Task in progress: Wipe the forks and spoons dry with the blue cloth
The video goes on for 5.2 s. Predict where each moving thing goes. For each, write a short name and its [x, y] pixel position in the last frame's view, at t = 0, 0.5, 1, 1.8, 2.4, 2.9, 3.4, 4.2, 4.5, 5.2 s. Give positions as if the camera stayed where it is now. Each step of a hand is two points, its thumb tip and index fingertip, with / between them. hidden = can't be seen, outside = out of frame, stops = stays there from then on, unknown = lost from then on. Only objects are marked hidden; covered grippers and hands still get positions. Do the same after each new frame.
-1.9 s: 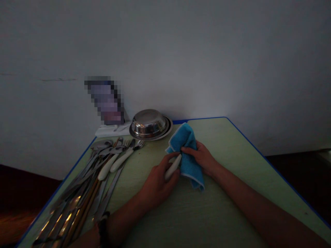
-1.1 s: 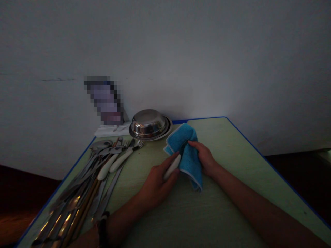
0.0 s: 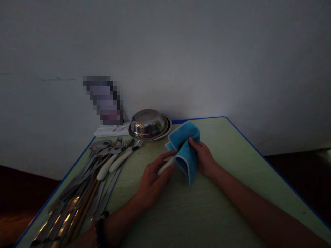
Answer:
blue cloth: [185, 147] [185, 150] [184, 147] [187, 151] [191, 138] [192, 150] [192, 149] [190, 149] [189, 153] [190, 161]
white-handled fork: [171, 163] [171, 165] [172, 163] [170, 164] [169, 151] [175, 153] [171, 151] [165, 147] [159, 145] [160, 146]
left hand: [174, 165]/[176, 154] [173, 165]/[176, 159] [172, 163]/[176, 157] [175, 167]/[180, 164] [163, 156]/[166, 152] [174, 157]/[176, 154] [167, 156]/[169, 150] [166, 154]/[167, 145] [167, 154]/[166, 147] [169, 154]/[167, 155]
right hand: [190, 137]/[187, 143] [181, 152]/[180, 148] [185, 142]/[189, 152] [181, 154]/[180, 152] [198, 128]/[191, 131] [194, 129]/[182, 138] [196, 128]/[181, 136] [195, 132]/[184, 132] [191, 134]/[184, 136] [191, 133]/[180, 137]

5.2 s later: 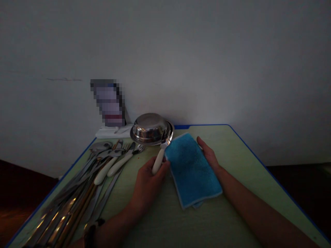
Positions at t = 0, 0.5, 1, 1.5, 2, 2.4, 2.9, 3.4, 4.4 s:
blue cloth: [192, 171] [192, 173] [187, 184] [186, 185] [187, 184] [197, 159] [189, 155] [183, 154] [187, 159]
white-handled fork: [161, 153] [165, 155] [164, 154] [161, 154] [167, 154] [177, 160] [177, 161] [172, 174] [178, 161]
left hand: [170, 162]/[168, 162] [171, 163]/[170, 163] [172, 163]/[170, 165] [169, 162]/[167, 161] [171, 162]/[173, 161] [176, 167]/[180, 167] [178, 169]/[180, 166] [179, 171]/[181, 179] [177, 167]/[181, 168]
right hand: [193, 141]/[182, 144] [197, 136]/[184, 134] [195, 139]/[192, 142] [192, 141]/[189, 142] [192, 163]/[207, 170] [198, 139]/[191, 142] [194, 151]/[190, 147] [184, 153]/[181, 152] [196, 151]/[190, 147]

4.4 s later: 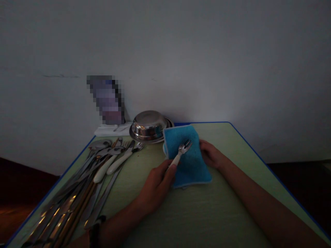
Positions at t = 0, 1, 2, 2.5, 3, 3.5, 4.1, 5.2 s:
blue cloth: [187, 156] [187, 156] [193, 157] [190, 152] [186, 160] [188, 160] [187, 161] [188, 149]
white-handled fork: [177, 158] [177, 164] [178, 162] [177, 163] [175, 168] [178, 165] [178, 167] [181, 163]
left hand: [176, 165]/[181, 166] [178, 168]/[180, 163] [177, 167]/[177, 162] [177, 167]/[178, 162] [176, 172]/[178, 163] [179, 168]/[180, 161] [179, 171]/[180, 163] [179, 176]/[185, 174]
right hand: [196, 149]/[190, 145] [194, 156]/[190, 151] [197, 148]/[192, 142] [194, 143]/[188, 142] [180, 157]/[180, 151] [188, 151]/[186, 155] [185, 157]/[181, 157] [189, 141]/[186, 146]

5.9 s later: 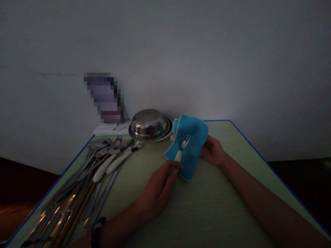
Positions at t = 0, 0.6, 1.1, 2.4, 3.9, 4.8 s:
blue cloth: [189, 145] [189, 150] [193, 143] [191, 153] stops
white-handled fork: [178, 156] [168, 149] [167, 149] [167, 150] [180, 156] [180, 158]
left hand: [176, 171]/[182, 170] [162, 161]/[168, 164] [161, 160]/[168, 162] [161, 160]/[167, 162] [174, 168]/[181, 172] [177, 170]/[184, 171]
right hand: [199, 138]/[193, 139] [196, 137]/[200, 124] [181, 167]/[186, 164] [194, 140]/[197, 143] [188, 152]/[184, 141] [185, 149]/[183, 132]

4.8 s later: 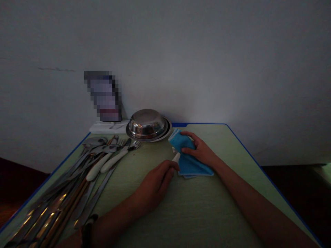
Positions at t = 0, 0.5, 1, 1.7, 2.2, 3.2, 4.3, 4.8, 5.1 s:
blue cloth: [188, 156] [191, 157] [186, 151] [176, 157] [180, 162] [190, 160] [194, 169] [193, 145] [186, 158]
white-handled fork: [176, 158] [178, 159] [177, 159] [172, 160] [183, 167] [185, 178] [172, 160] [165, 170] [166, 166]
left hand: [173, 170]/[179, 172] [174, 169]/[178, 167] [175, 168]/[177, 169] [175, 172]/[177, 173] [173, 173]/[172, 178] [164, 159]/[164, 172] [165, 161]/[166, 171] [165, 158]/[165, 174] [165, 159]/[166, 176]
right hand: [182, 150]/[180, 134] [187, 140]/[185, 146] [192, 136]/[183, 140] [180, 150]/[173, 149] [183, 147]/[178, 152] [193, 150]/[182, 155] [187, 169]/[183, 163] [187, 163]/[174, 155] [190, 170]/[180, 166]

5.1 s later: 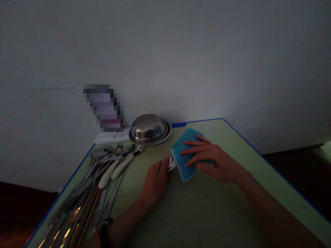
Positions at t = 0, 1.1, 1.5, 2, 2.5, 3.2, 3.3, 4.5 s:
blue cloth: [189, 153] [216, 176] [205, 189] [210, 183] [205, 185] [192, 147] [190, 148] [204, 138]
white-handled fork: [172, 164] [187, 166] [179, 172] [184, 164] [184, 167] [191, 169] [190, 171] [178, 156]
left hand: [170, 157]/[173, 173] [173, 159]/[175, 173] [178, 163]/[177, 181] [175, 162]/[177, 170] [181, 170]/[183, 178] [190, 179]/[189, 185] [191, 179]/[188, 185] [179, 165]/[178, 175]
right hand: [194, 163]/[184, 161] [201, 169]/[200, 168] [186, 179]/[193, 181] [192, 170]/[200, 174] [187, 171]/[195, 176] [206, 139]/[201, 139] [204, 140]/[199, 140] [216, 130]/[207, 128]

